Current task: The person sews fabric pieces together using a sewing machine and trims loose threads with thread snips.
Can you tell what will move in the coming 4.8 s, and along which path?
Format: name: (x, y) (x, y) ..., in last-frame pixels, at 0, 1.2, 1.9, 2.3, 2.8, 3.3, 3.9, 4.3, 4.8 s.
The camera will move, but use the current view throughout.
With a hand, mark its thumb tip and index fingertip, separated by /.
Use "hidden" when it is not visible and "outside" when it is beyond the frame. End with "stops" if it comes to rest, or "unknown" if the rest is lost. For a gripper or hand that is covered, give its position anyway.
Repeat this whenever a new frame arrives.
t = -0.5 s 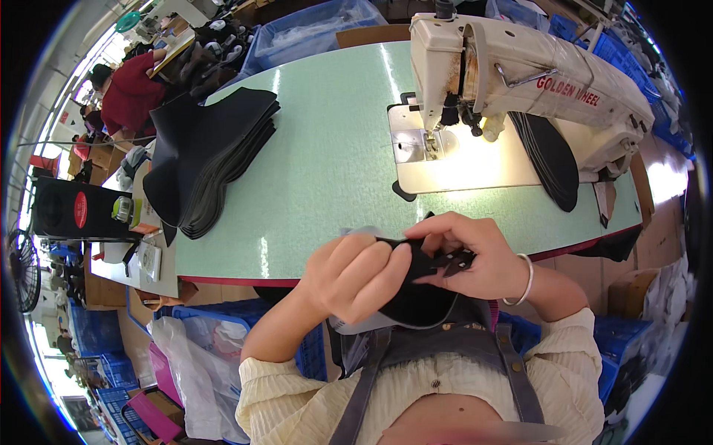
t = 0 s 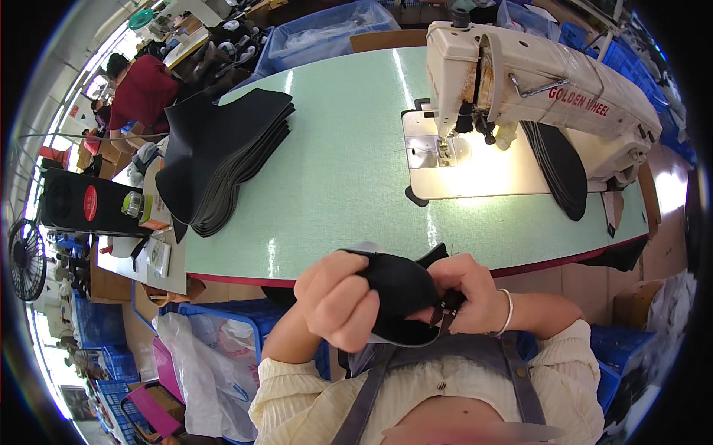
black and grey fabric shoe upper: (399, 295) (419, 296) (401, 277) (405, 273) (396, 282) (406, 281) (412, 295) (405, 294) (414, 314)
black thread snips: (448, 309) hidden (449, 287) (447, 299) (450, 270) (443, 273) (499, 204) (507, 208) (507, 208)
left hand: (389, 290)/(377, 288) (392, 277)/(391, 269) (385, 281)/(380, 270) (380, 286)/(390, 290) (373, 302)/(369, 308) (377, 306)/(377, 312) (382, 324)/(367, 337) (390, 319)/(383, 340) (400, 326)/(394, 347)
right hand: (410, 321)/(421, 272) (434, 261)/(434, 240) (434, 298)/(434, 274) (427, 293)/(435, 274) (446, 285)/(448, 264) (439, 287)/(446, 263) (491, 210)/(493, 186) (433, 323)/(434, 298) (420, 294)/(413, 279)

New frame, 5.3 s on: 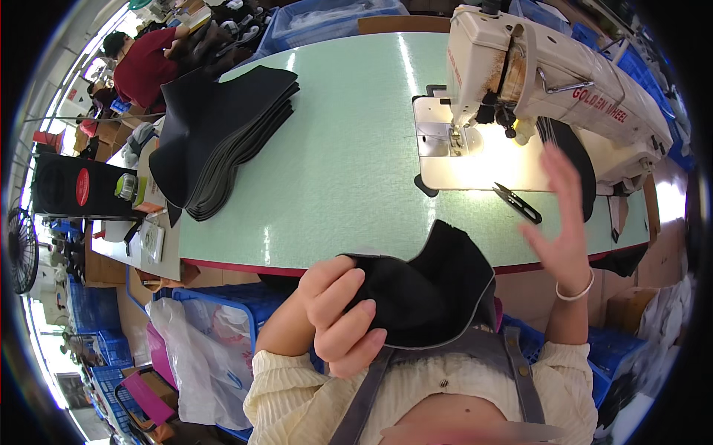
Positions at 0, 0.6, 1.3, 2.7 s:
black and grey fabric shoe upper: (421, 291) (357, 223) (340, 253) (386, 208)
left hand: (393, 316)/(378, 331) (300, 193)/(288, 180) (314, 343)/(316, 251) (385, 300)/(400, 286)
right hand: (521, 228)/(534, 180) (443, 290)/(429, 254) (412, 163)/(407, 157) (444, 280)/(431, 274)

